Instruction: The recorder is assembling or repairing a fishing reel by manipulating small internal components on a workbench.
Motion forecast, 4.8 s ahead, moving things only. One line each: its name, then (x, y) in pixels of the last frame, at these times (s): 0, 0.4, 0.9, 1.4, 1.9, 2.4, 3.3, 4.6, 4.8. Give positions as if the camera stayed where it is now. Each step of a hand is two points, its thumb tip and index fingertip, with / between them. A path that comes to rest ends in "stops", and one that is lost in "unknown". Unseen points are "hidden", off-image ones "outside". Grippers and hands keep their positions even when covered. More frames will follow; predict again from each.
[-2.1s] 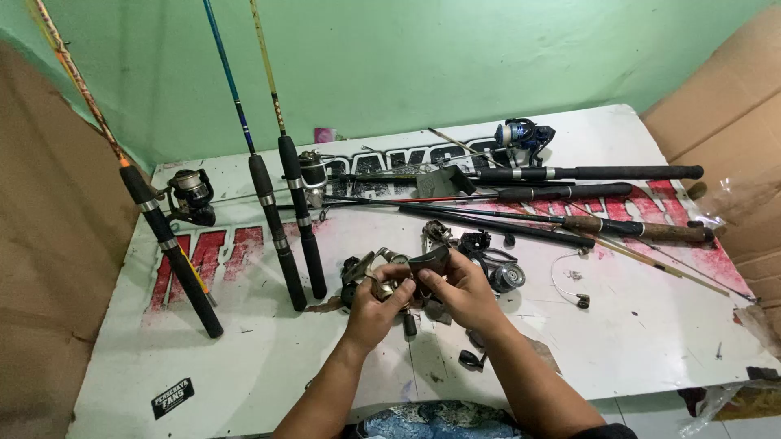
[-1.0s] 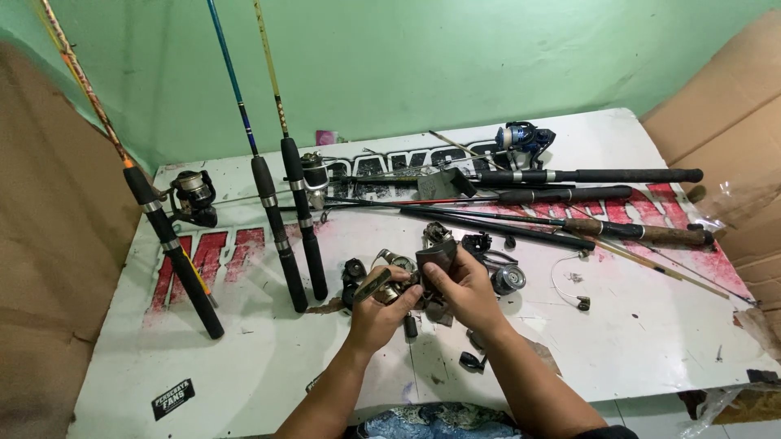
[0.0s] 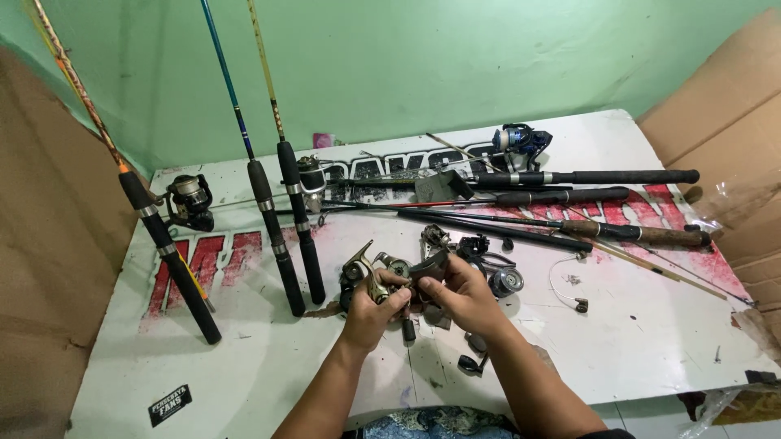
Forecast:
metallic fishing reel body: (382, 289) (392, 279) (397, 282) (395, 289) (392, 291) (397, 296) (387, 311) (398, 312) (398, 312)
left hand: (407, 291)/(405, 284) (413, 288)/(401, 271) (425, 295)/(407, 265) (415, 291)/(409, 273) (406, 286)/(409, 276) (404, 287)/(406, 280) (384, 287)/(394, 273) (403, 293)/(407, 287) (404, 294)/(406, 287)
right hand: (421, 284)/(422, 275) (424, 277)/(425, 275) (428, 276)/(425, 273) (427, 277)/(423, 269) (421, 282)/(421, 278) (420, 289)/(419, 279) (411, 285)/(414, 272) (414, 300)/(418, 290) (412, 299)/(417, 293)

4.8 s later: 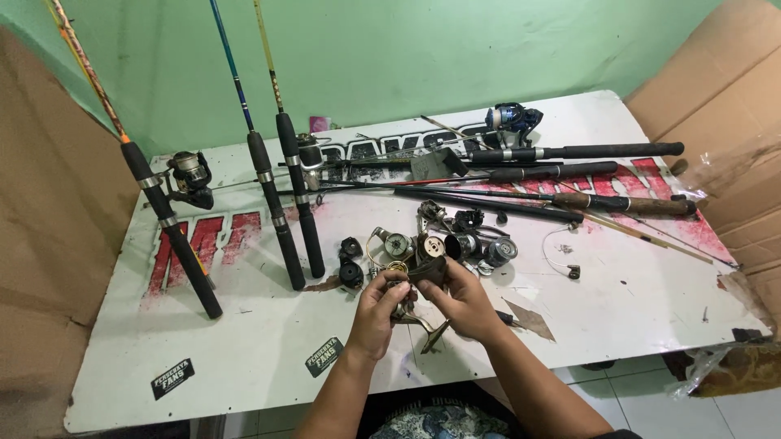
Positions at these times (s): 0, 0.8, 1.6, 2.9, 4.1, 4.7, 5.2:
right hand: (413, 287)/(417, 280) (420, 276)/(422, 273) (419, 286)/(422, 280) (420, 280)/(420, 268) (427, 269)/(427, 267) (420, 275)/(421, 269) (414, 287)/(415, 278)

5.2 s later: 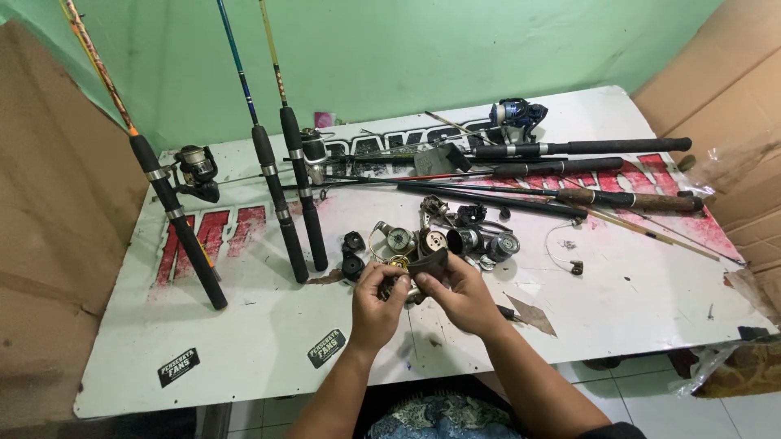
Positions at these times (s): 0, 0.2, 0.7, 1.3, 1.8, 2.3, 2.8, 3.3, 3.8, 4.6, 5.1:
dark folded sandpaper: (428, 265) (427, 266) (437, 258) (432, 261) (436, 259) (431, 263) (438, 255) (435, 256) (449, 249) (436, 264) (433, 265)
left hand: (406, 279)/(408, 277) (406, 279)/(407, 276) (409, 279)/(407, 276) (408, 277)/(407, 275) (405, 275)/(410, 276) (410, 278)/(409, 275) (409, 270)/(411, 267) (406, 270)/(407, 259) (411, 273)/(416, 264) stops
right hand: (413, 282)/(415, 273) (410, 283)/(412, 274) (418, 269)/(420, 265) (417, 278)/(420, 271) (418, 274)/(421, 269) (414, 276)/(417, 274) (421, 267)/(425, 263) (419, 266)/(424, 266) (425, 261)/(431, 259) (420, 274)/(429, 277) (420, 272)/(428, 278)

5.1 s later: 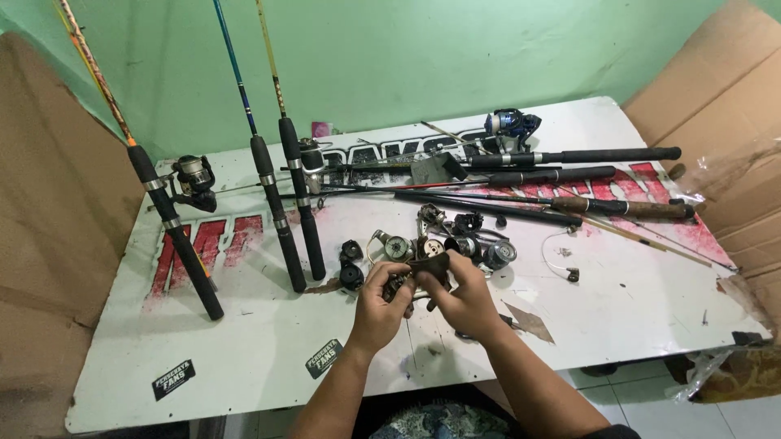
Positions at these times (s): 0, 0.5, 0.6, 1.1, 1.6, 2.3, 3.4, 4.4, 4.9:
metallic fishing reel body: (398, 288) (395, 290) (393, 290) (383, 290) (382, 279) (378, 252) (389, 272) stops
dark folded sandpaper: (430, 267) (438, 264) (440, 259) (423, 272) (413, 259) (408, 227) (415, 245) (425, 240) (429, 237)
left hand: (406, 279)/(411, 273) (406, 280)/(409, 275) (404, 279)/(407, 275) (393, 274)/(397, 274) (391, 263)/(395, 263) (387, 244)/(395, 236) (394, 268)/(401, 248) (396, 264)/(399, 255) (386, 265)/(397, 247)
right hand: (417, 274)/(425, 280) (421, 272)/(429, 275) (425, 266)/(431, 270) (411, 282)/(416, 282) (401, 270)/(406, 267) (403, 244)/(403, 234) (409, 266)/(410, 253) (419, 255)/(419, 246) (422, 251)/(423, 245)

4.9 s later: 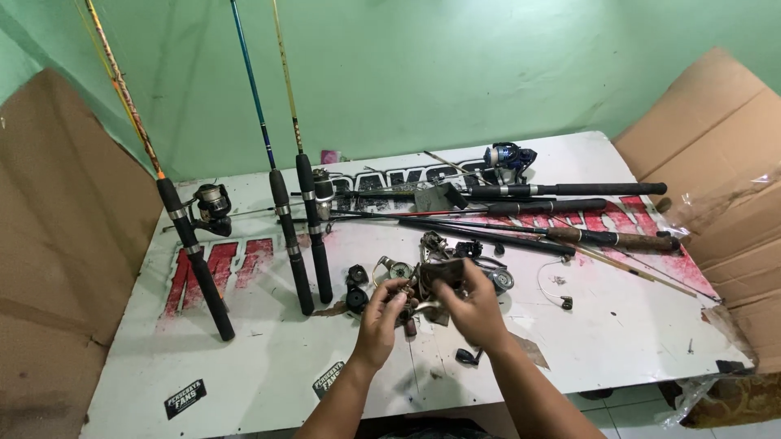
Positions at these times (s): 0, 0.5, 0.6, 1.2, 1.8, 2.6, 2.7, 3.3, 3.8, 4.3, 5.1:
dark folded sandpaper: (442, 274) (431, 280) (418, 288) (417, 279) (420, 286) (422, 274) (431, 267) (419, 272) (416, 274) (416, 266) (418, 262)
right hand: (435, 287)/(437, 282) (423, 302)/(435, 249) (413, 308)/(418, 270) (423, 288)/(421, 277) (413, 316)/(417, 297) (415, 299)/(409, 274) (424, 295)/(418, 269) (417, 299)/(413, 281) (416, 301)/(409, 277) (411, 298)/(413, 266) (420, 283)/(412, 262)

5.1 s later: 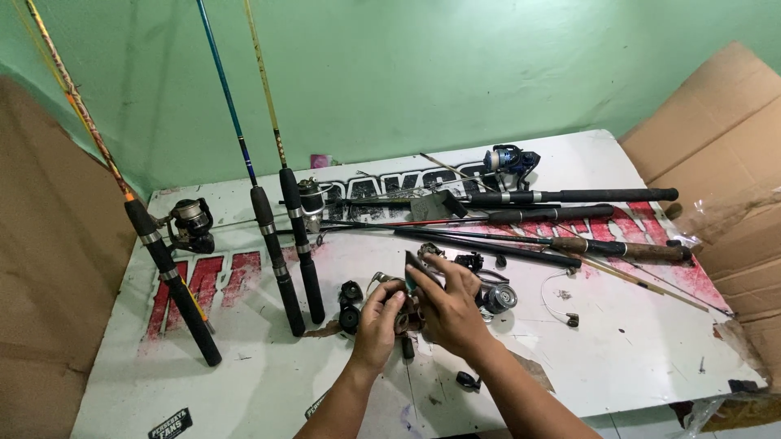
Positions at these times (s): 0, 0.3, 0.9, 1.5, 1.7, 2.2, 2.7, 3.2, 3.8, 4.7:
left hand: (398, 296)/(410, 287) (397, 297)/(407, 285) (397, 296)/(407, 284) (398, 293)/(409, 285) (400, 294)/(412, 284) (399, 293)/(410, 284) (395, 297)/(410, 283) (398, 306)/(411, 294) (396, 311)/(412, 292) (401, 313)/(413, 292)
right hand: (417, 291)/(408, 269) (413, 296)/(404, 275) (414, 297)/(405, 274) (413, 293)/(407, 268) (415, 290)/(408, 267) (412, 294)/(406, 271) (418, 293)/(412, 267) (418, 303)/(412, 277) stops

